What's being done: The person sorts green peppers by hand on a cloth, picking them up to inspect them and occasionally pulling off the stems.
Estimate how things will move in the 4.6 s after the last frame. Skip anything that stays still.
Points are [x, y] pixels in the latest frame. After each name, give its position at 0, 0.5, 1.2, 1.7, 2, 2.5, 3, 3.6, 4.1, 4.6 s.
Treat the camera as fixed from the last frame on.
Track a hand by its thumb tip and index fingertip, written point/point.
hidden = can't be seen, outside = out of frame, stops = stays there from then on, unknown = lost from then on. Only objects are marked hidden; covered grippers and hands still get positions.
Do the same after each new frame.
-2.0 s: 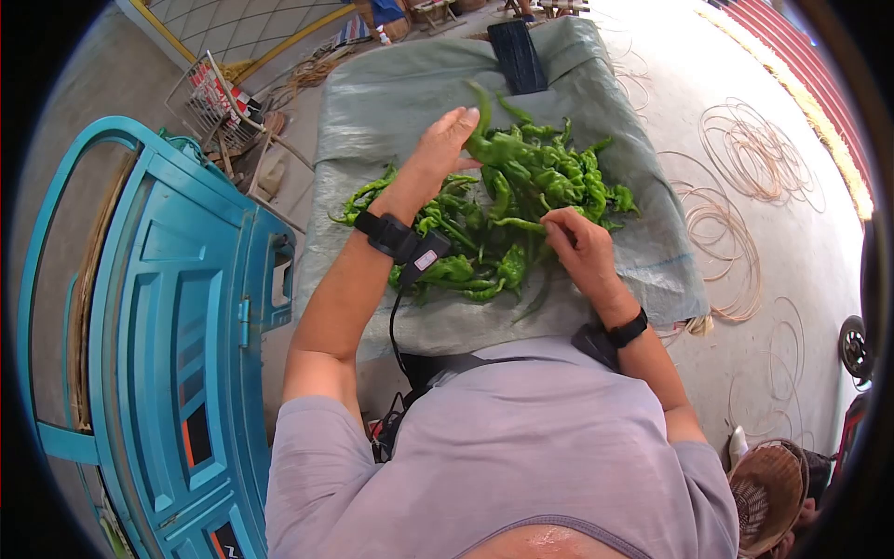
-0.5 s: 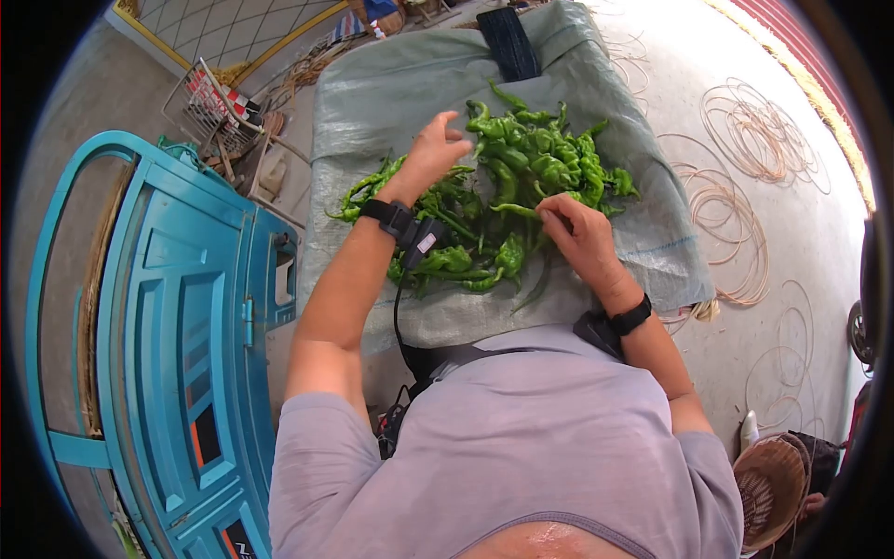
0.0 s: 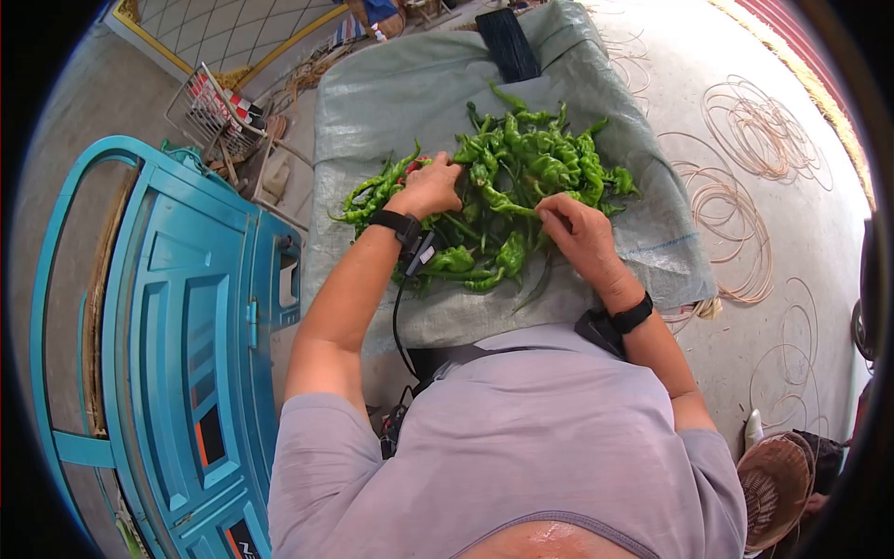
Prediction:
slender light green pepper: [511, 207] [504, 205] hidden hidden hidden [463, 229] [463, 229] [463, 229] [463, 229] [482, 255]
plump green pepper: hidden [429, 168] [503, 193] [512, 193] [501, 195] [526, 142] hidden hidden hidden hidden
left hand: [454, 205]/[456, 173] [414, 168]/[422, 146] [482, 180]/[497, 158] [483, 189]/[502, 160] [481, 191]/[487, 167] [471, 177]/[469, 168] [465, 185]/[479, 160] [500, 211]/[509, 198] [484, 212]/[500, 194] [487, 194]/[497, 160]
right hand: [544, 216]/[543, 209] [544, 215]/[542, 207] [519, 214]/[515, 175] [510, 229]/[515, 184] [500, 223]/[511, 196] [534, 152]/[544, 117] [541, 197]/[542, 176] [562, 160]/[567, 133] [569, 233]/[581, 225] [548, 271]/[550, 243]

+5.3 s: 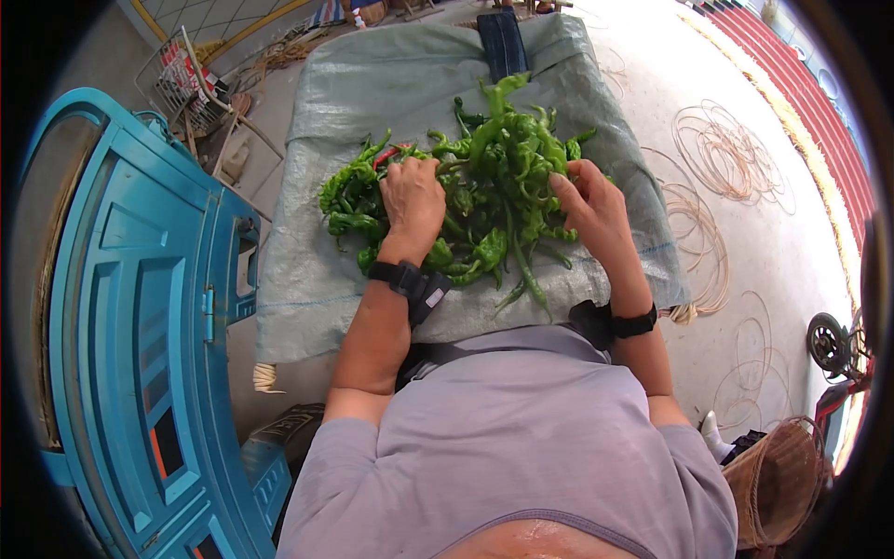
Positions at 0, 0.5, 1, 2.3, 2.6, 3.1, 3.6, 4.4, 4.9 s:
slender light green pepper: [538, 170] [523, 181] hidden hidden hidden hidden hidden hidden hidden
large tapered green pepper: hidden [382, 132] [439, 132] [514, 157] [514, 157] hidden hidden hidden hidden
straight slim green pepper: hidden hidden hidden [452, 147] [457, 181] [509, 145] [541, 144] hidden hidden
smooth thick green pepper: hidden hidden hidden hidden hidden hidden hidden [493, 199] [546, 157]
left hand: [434, 185]/[432, 162] [390, 138]/[375, 126] [392, 148]/[372, 128] [440, 149]/[437, 142] [419, 134]/[411, 126] [455, 161]/[453, 151] [454, 193]/[453, 176] [514, 200]/[504, 183] [451, 145]/[442, 132]
right hand: [552, 179]/[560, 177] [539, 192]/[541, 173] [521, 212]/[526, 173] [557, 183]/[560, 166] [519, 217]/[516, 200] [531, 199]/[530, 200] [550, 185]/[549, 178] [503, 208]/[507, 176] [604, 164]/[584, 147]

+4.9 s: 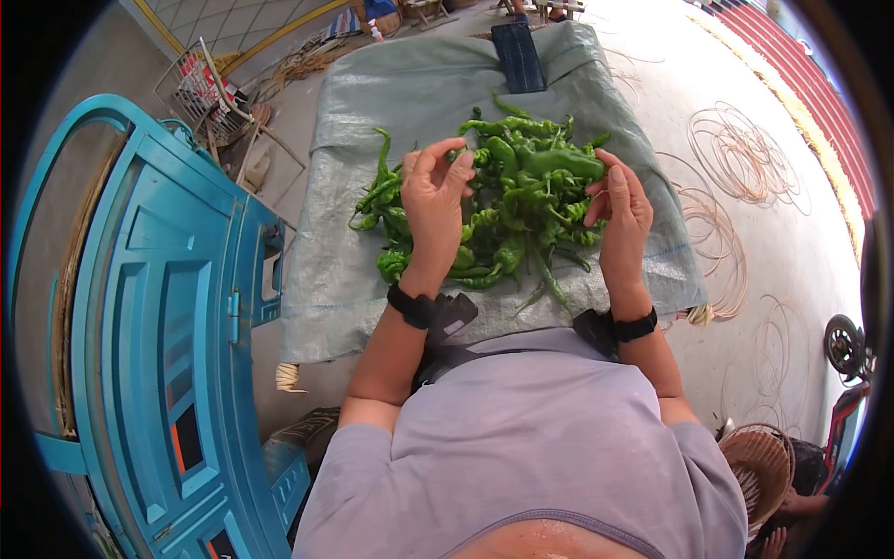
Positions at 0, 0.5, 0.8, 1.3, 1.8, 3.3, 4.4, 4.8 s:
smooth thick green pepper: [562, 164] [520, 155] [538, 176] [575, 164] [585, 170] stops
narrow green pepper: hidden hidden hidden [401, 159] [500, 173] hidden hidden hidden
long bumpy green pepper: hidden hidden hidden hidden hidden [356, 148] [458, 171] [465, 156]
left hand: [470, 154]/[462, 141] [523, 180]/[522, 169] [452, 160]/[438, 147] [395, 174]/[385, 168] [506, 179]/[513, 179] [389, 155]/[381, 141] [409, 149]/[404, 135] [398, 151]/[398, 142]
right hand: [617, 168]/[598, 153] [560, 191]/[544, 163] [575, 188]/[565, 158] [577, 182]/[581, 153] [511, 233]/[521, 246] [530, 229]/[518, 221] [536, 191]/[521, 187] [539, 192]/[525, 189]

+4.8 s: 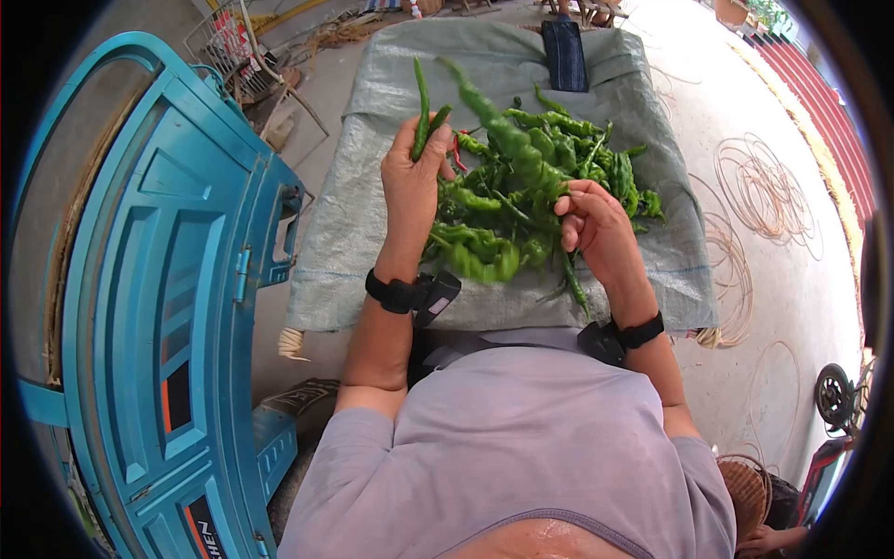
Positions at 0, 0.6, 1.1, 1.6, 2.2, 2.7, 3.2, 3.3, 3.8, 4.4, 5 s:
long bumpy green pepper: [511, 141] [571, 144] [545, 164] [545, 164] [545, 164] [545, 164] [545, 164] [545, 164] hidden hidden hidden
pair of thin green peppers: [423, 117] [473, 131] hidden hidden hidden hidden hidden hidden hidden hidden hidden
bent bright green pepper: [482, 263] [482, 263] [482, 263] [470, 308] [489, 313] [569, 233] [583, 152] [580, 151] hidden hidden hidden
hooked light green pepper: hidden hidden hidden hidden hidden hidden hidden hidden [496, 159] [546, 174] [573, 111]
left hand: [447, 125]/[445, 117] [483, 143]/[474, 131] [531, 185]/[528, 159] [466, 165]/[472, 157] [481, 196]/[486, 184] [494, 215]/[488, 197] [478, 204]/[476, 184] [480, 210]/[479, 188] [471, 169]/[475, 148] [490, 152]/[491, 144] [489, 138]/[501, 128]
right hand: [578, 190]/[565, 184] [631, 174]/[618, 151] [605, 186]/[602, 171] [506, 337]/[472, 299] [505, 325]/[485, 304] [595, 232]/[593, 197] [609, 178]/[612, 158] [609, 182]/[610, 163] [576, 207]/[572, 179] [575, 195]/[583, 166] [576, 149]/[589, 106]

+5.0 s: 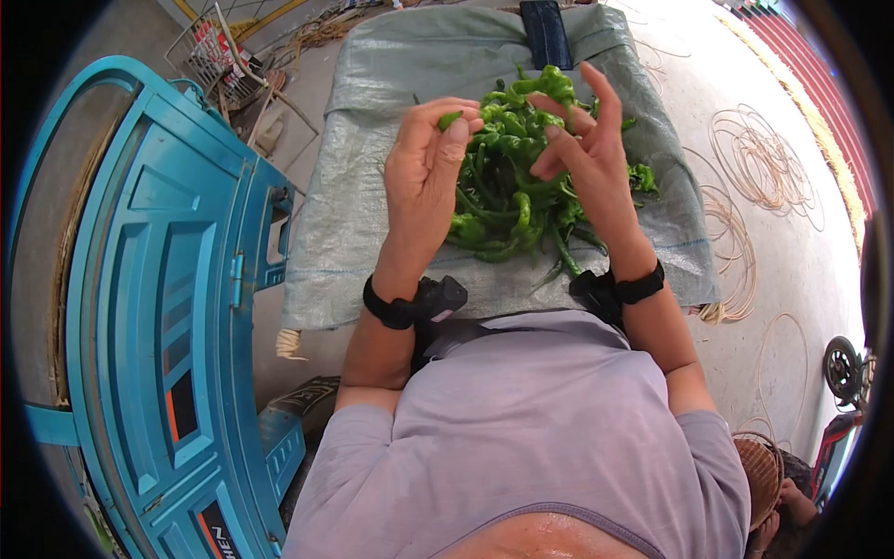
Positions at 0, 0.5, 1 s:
hooked light green pepper: [546, 85] [560, 102] [560, 102]
long thin green pepper: [453, 123] [459, 132] [499, 81]
left hand: [459, 121]/[473, 110] [432, 123]/[464, 115] [446, 121]/[441, 105]
right hand: [555, 125]/[566, 80] [532, 173]/[519, 115] [528, 155]/[526, 135]

